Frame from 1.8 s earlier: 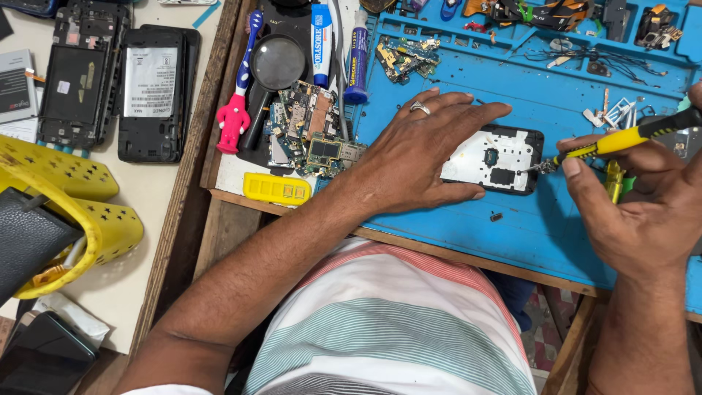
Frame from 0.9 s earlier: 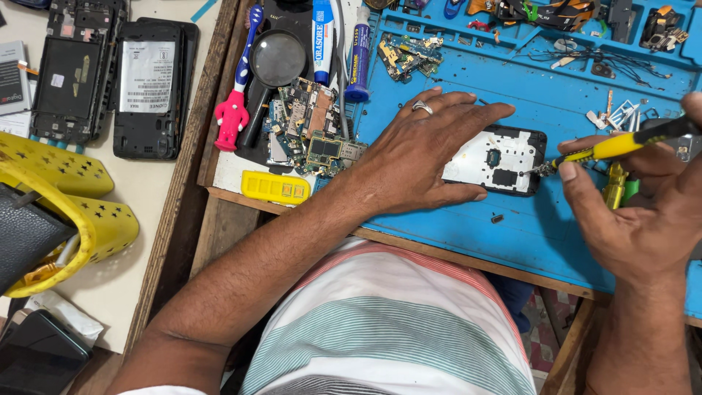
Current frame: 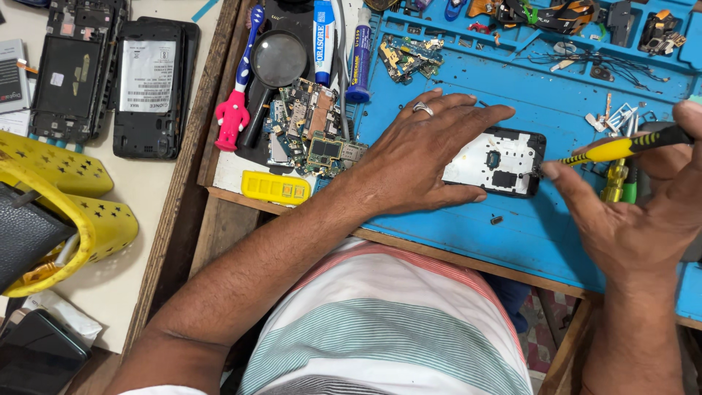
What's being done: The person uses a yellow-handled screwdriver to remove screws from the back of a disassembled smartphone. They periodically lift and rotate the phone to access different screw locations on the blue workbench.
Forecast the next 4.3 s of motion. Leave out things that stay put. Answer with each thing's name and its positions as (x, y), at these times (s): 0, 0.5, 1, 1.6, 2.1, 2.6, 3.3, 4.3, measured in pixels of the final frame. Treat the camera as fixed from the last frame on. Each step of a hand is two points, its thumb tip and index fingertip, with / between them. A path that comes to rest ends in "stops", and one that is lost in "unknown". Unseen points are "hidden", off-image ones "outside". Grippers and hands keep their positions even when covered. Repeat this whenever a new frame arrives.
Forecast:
yellow and black screwdriver: (612, 150) (617, 149) (632, 146) (618, 146) (621, 144) (619, 145) (618, 148) (641, 149)
left hand: (479, 201)/(508, 108) (480, 201)/(509, 109) (480, 200)/(508, 111) (479, 202)/(507, 111) (482, 201)/(508, 111) (481, 202)/(508, 111) (483, 201)/(509, 111) (494, 202)/(507, 150)
right hand: (563, 170)/(677, 125) (565, 171)/(673, 115) (580, 168)/(605, 155) (568, 166)/(670, 121) (575, 164)/(677, 122) (571, 162)/(673, 117) (569, 165)/(669, 125) (575, 158)/(587, 160)

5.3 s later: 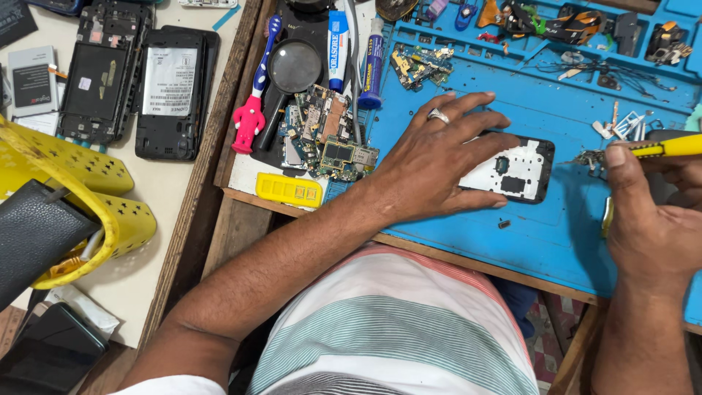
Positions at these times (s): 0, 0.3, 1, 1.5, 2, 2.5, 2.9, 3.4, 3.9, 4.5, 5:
yellow and black screwdriver: (667, 148) (658, 144) (642, 141) (641, 142) (642, 137) (625, 144) (626, 144) (611, 159) (622, 154) (621, 154) (629, 148)
disassembled smartphone with silver plate: (505, 168) (503, 173) (501, 173) (502, 174) (503, 172) (502, 174) (502, 174) (494, 185) stops
left hand: (499, 206)/(516, 142) (491, 210)/(513, 131) (492, 211)/(515, 128) (493, 211)/(516, 128) (493, 211)/(517, 128) (492, 212)/(515, 128) (494, 213)/(515, 130) (477, 227)/(519, 135) stops
right hand: (609, 165)/(623, 163) (601, 158)/(611, 152) (586, 157)/(602, 155) (584, 157)/(601, 151) (588, 156)/(601, 157) (583, 164)/(684, 125) (583, 162)/(691, 122) (570, 178)/(662, 125) (581, 172)/(642, 141) (576, 170)/(591, 171) (582, 163)/(592, 171)

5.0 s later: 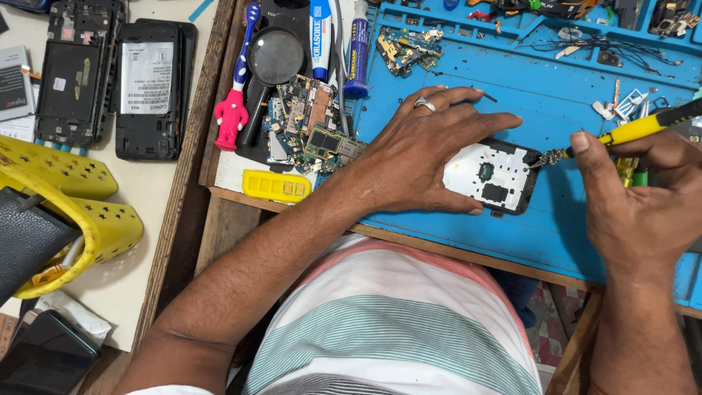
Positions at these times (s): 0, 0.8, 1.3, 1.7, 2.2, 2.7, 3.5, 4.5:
yellow and black screwdriver: (634, 131) (635, 134) (625, 138) (633, 134) (642, 133) (633, 134) (615, 141) (615, 140)
right hand: (584, 148)/(594, 157) (589, 148)/(600, 154) (580, 157)/(609, 148) (585, 153)/(611, 154) (597, 151)/(608, 157) (589, 152)/(598, 158) (570, 162)/(670, 106) (573, 160)/(669, 105)

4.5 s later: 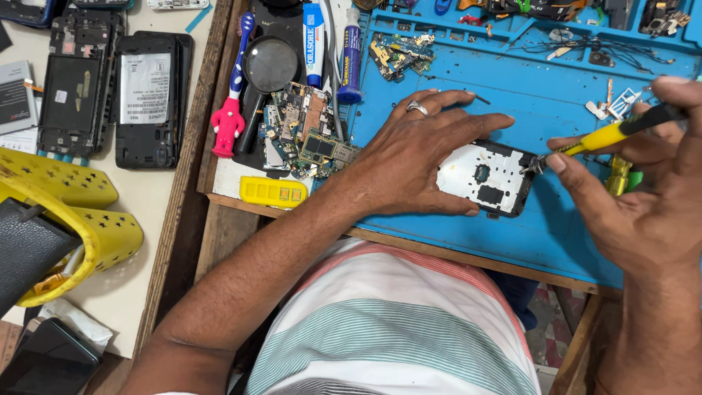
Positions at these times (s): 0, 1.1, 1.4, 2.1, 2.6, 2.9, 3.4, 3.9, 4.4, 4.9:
yellow and black screwdriver: (603, 137) (657, 137) (629, 141) (577, 148) (575, 148) (574, 148) (556, 167) (556, 162) (563, 172) (574, 169)
disassembled smartphone with silver plate: (484, 176) (464, 110) (530, 160) (518, 143) (519, 143) (519, 142) (514, 142) (510, 140) (512, 136) (518, 139)
left hand: (473, 219)/(508, 118) (486, 193)/(494, 156) (465, 209)/(480, 196) (476, 211)/(466, 168) (476, 212)/(466, 169) (476, 212)/(465, 168) (473, 212)/(458, 175) (470, 210)/(459, 170) stops
right hand: (564, 158)/(654, 102) (635, 148)/(640, 137) (594, 152)/(588, 145) (541, 165)/(539, 160) (540, 167)/(540, 156) (541, 168)/(619, 107) (521, 177)/(609, 133) (531, 184)/(606, 132) (528, 187)/(620, 145) (537, 187)/(629, 146)

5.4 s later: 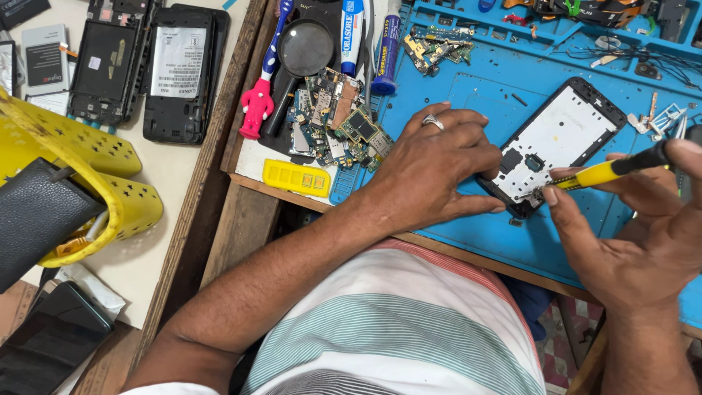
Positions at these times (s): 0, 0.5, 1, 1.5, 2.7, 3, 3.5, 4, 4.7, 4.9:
yellow and black screwdriver: (597, 174) (611, 181) (597, 185) (590, 186) (599, 188) (605, 184) (600, 188) (607, 187) (614, 182) (620, 183)
disassembled smartphone with silver plate: (553, 146) (563, 153) (565, 138) (560, 152) (557, 141) (551, 137) (558, 139) (558, 141) (551, 138) (548, 150)
left hand: (498, 215)/(488, 173) (580, 208)/(619, 138) (575, 212)/(576, 192) (588, 215)/(567, 168) (576, 219)/(566, 173) (609, 215)/(620, 178) (571, 221)/(557, 183) (583, 222)/(555, 177) (591, 213)/(558, 170) (595, 214)/(615, 150)
right hand: (561, 195)/(668, 150) (616, 219)/(668, 168) (651, 225)/(665, 176) (638, 232)/(657, 180) (648, 236)/(639, 197) (662, 236)/(648, 195) (652, 243)/(658, 186) (662, 241)/(638, 204) (667, 242)/(638, 211) (670, 243)/(642, 193)

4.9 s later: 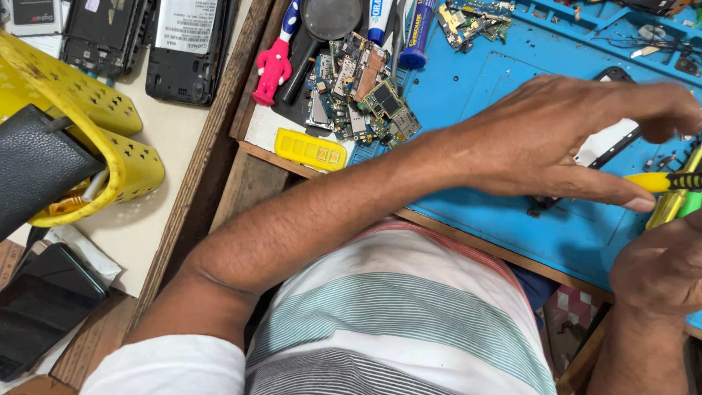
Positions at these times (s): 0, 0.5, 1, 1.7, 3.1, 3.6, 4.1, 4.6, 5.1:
yellow and black screwdriver: (649, 182) (645, 186) (642, 183) (636, 182) (634, 172) (676, 170) (664, 162) (652, 138) (659, 152)
disassembled smartphone with silver plate: (597, 140) (598, 116) (602, 116) (606, 130) (602, 124) (581, 139) (580, 139) (578, 139) (579, 129)
left hand: (644, 211)/(671, 146) (653, 222)/(660, 190) (621, 213)/(612, 178) (629, 222)/(621, 195) (606, 203)/(564, 167) (514, 196)/(548, 137) (510, 204)/(532, 153) (510, 206)/(528, 155) (519, 202)/(526, 152)
right hand: (697, 246)/(669, 194) (692, 258)/(662, 202) (696, 253)/(658, 215) (696, 244)/(663, 221) (659, 214)/(651, 221) (655, 179)/(662, 167) (635, 170)/(630, 177) (602, 148)/(596, 157) (611, 171)/(612, 177)

